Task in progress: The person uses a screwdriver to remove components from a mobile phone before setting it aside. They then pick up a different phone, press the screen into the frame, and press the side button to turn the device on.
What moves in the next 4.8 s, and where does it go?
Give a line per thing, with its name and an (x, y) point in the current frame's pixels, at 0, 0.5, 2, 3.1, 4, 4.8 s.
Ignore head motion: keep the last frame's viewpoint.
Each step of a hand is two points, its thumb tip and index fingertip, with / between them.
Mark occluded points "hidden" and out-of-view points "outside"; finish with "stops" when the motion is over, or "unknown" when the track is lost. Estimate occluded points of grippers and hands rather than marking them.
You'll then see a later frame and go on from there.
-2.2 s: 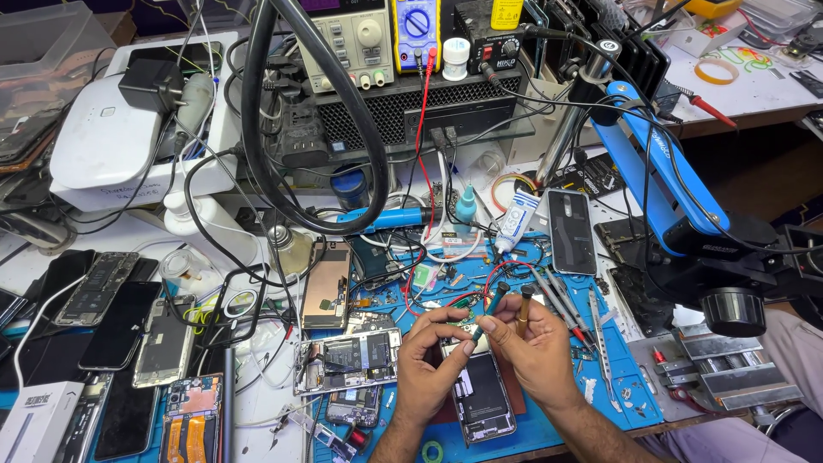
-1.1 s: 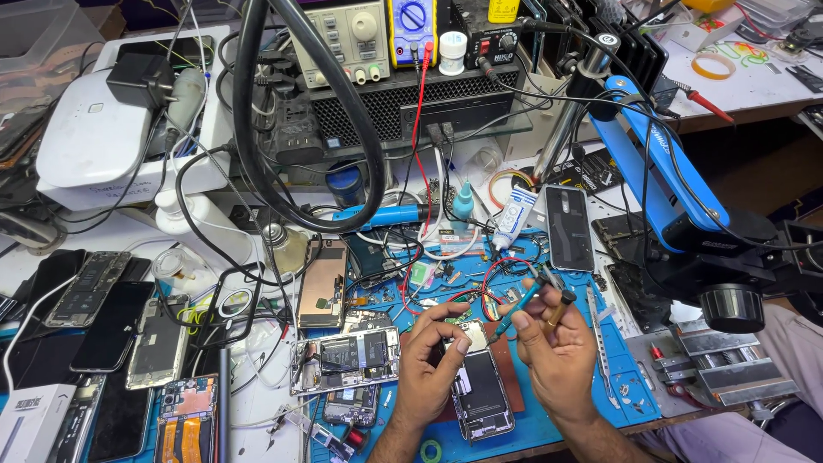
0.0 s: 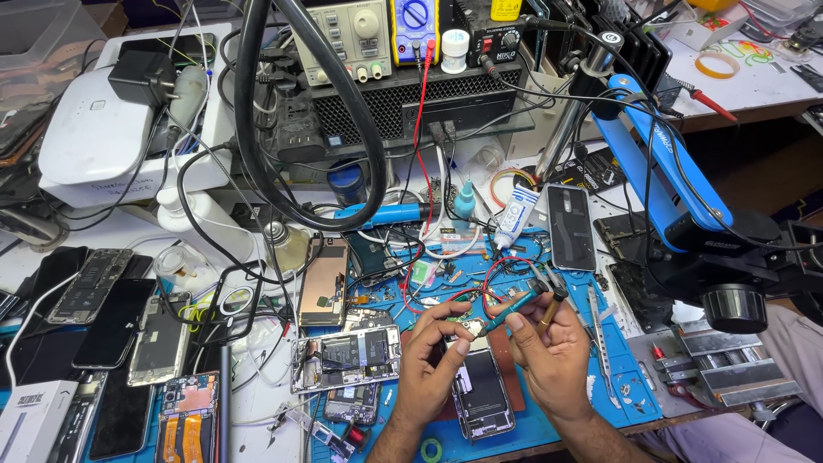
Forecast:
teal precision screwdriver: (509, 311) (516, 307) (578, 313) (523, 313) (525, 318) (523, 320)
copper-coloured screwdriver: (549, 313) (554, 308) (580, 352) stops
right hand: (517, 319)/(520, 301) (521, 317)/(523, 293) (581, 285)/(564, 302) (535, 312)/(532, 301) (533, 321)/(530, 311) (533, 323)/(530, 312)

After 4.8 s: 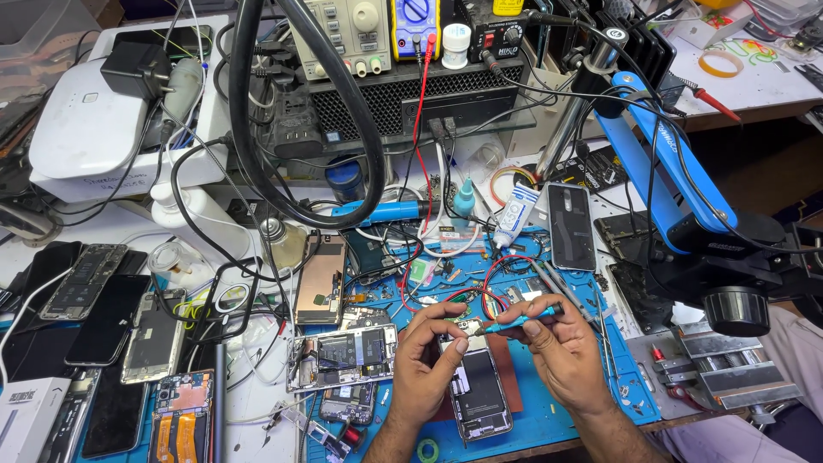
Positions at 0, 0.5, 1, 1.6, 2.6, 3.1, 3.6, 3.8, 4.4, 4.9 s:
left hand: (464, 343)/(463, 336) (449, 334)/(456, 311) (429, 324)/(448, 306) stops
right hand: (531, 323)/(528, 313) (534, 318)/(533, 302) (471, 351)/(470, 315) (466, 354)/(463, 323) (453, 358)/(450, 328) (444, 358)/(435, 328) (451, 352)/(433, 324) (446, 361)/(431, 330) (444, 358)/(431, 327) (470, 340)/(473, 305)

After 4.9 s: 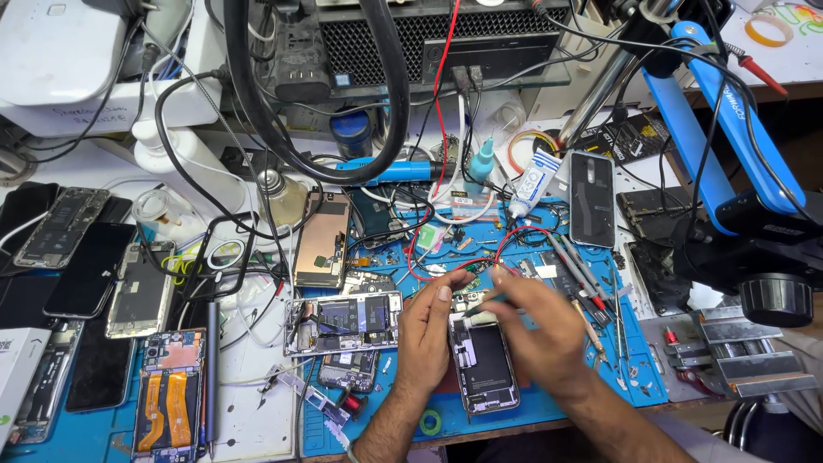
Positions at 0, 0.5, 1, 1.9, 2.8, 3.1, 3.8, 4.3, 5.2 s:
teal precision screwdriver: hidden hidden hidden hidden hidden hidden (472, 453) outside hidden
opened phone with black battery and hinged screen: (484, 363) (487, 354) (486, 355) (485, 357) (483, 347) (488, 348) (494, 347) stops
left hand: (444, 287)/(465, 273) (449, 287)/(470, 272) (451, 289)/(471, 274) (453, 290)/(472, 276) (468, 285)/(481, 280) (473, 293)/(485, 288) (480, 291)/(493, 293) (483, 284)/(495, 285) (485, 284)/(491, 289)
right hand: (490, 308)/(497, 272) (537, 306)/(526, 279) (496, 350)/(475, 321) (498, 352)/(475, 321) (470, 435)/(462, 381) (481, 448)/(487, 413) (452, 462)/(454, 453) outside outside

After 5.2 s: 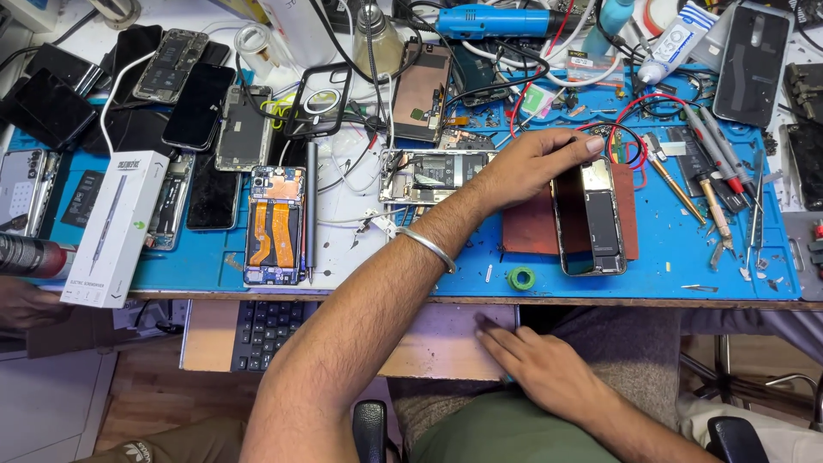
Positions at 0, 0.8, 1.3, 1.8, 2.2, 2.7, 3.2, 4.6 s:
teal precision screwdriver: hidden hidden (530, 319) (574, 346) (536, 317) (685, 340) (728, 305) (625, 283)
small green tape roll: (521, 278) (521, 278) (515, 281) (547, 305) (519, 277) stops
left hand: (595, 145)/(595, 159) (587, 150)/(594, 155) (589, 155)/(591, 155) (593, 153)/(594, 157) (592, 155)/(594, 159) (591, 154)/(593, 154) (570, 149)/(583, 147) (574, 136)/(578, 139)
right hand: (514, 366)/(485, 328) (490, 370)/(468, 344) (510, 297)/(527, 262) (540, 317)/(557, 286) (514, 291)/(532, 256) (752, 353)/(668, 318) (698, 299)/(688, 285) (627, 283)/(617, 241)

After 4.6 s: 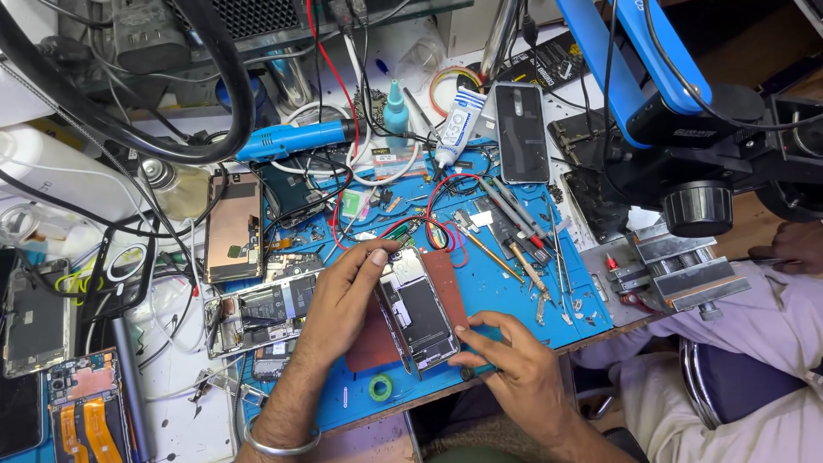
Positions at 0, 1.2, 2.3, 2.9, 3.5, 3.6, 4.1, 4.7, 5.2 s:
teal precision screwdriver: (478, 370) (589, 333) (566, 275) (571, 257) (606, 267) (606, 272) (561, 308) (593, 295) (559, 258)
copper-coloured screwdriver: (529, 269) (529, 269) (529, 269) (529, 269) (529, 269) (529, 269) (529, 269) (529, 269) (517, 255)
opened phone with black battery and hinged screen: (418, 311) (423, 323) (409, 329) stops
left hand: (380, 255)/(394, 246) (381, 268)/(401, 261) (365, 277)/(382, 254) stops
right hand: (483, 366)/(459, 331) (554, 327)/(538, 313) (560, 281)/(567, 264) (556, 268)/(562, 248) (600, 270)/(594, 255) (586, 286)/(579, 274) (538, 328)/(552, 300) (573, 292)/(581, 280) (537, 269)/(551, 249)

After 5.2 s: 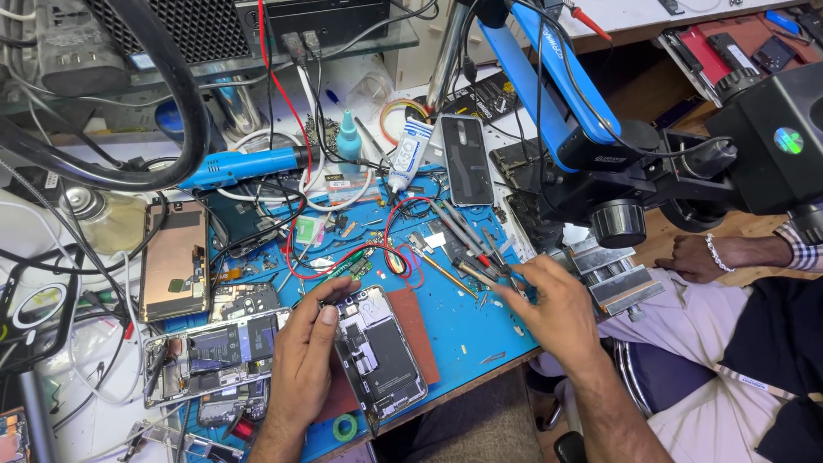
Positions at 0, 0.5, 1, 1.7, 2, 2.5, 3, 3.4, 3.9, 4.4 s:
teal precision screwdriver: (517, 277) (488, 257) (552, 258) (513, 298) (480, 315) (480, 307) (488, 290) (464, 290) (435, 298) (430, 307)
opened phone with black battery and hinged screen: (379, 354) (378, 354) (380, 356) (379, 356) (378, 355) (378, 354) (386, 351) (398, 361) (394, 372) (395, 373)
left hand: (328, 307)/(344, 280) (327, 306)/(344, 280) (327, 308)/(345, 282) (320, 311)/(345, 282) (316, 313)/(341, 281) (324, 317)/(337, 280) (331, 321)/(358, 308) (372, 352)/(373, 334) stops
right hand: (498, 288)/(508, 269) (469, 279)/(477, 263) (546, 257)/(520, 265) (501, 310)/(507, 290) (469, 327)/(474, 311) (471, 316)/(475, 298) (478, 300)/(482, 283) (461, 302)/(463, 280) (425, 314)/(435, 288) (419, 325)/(427, 299)

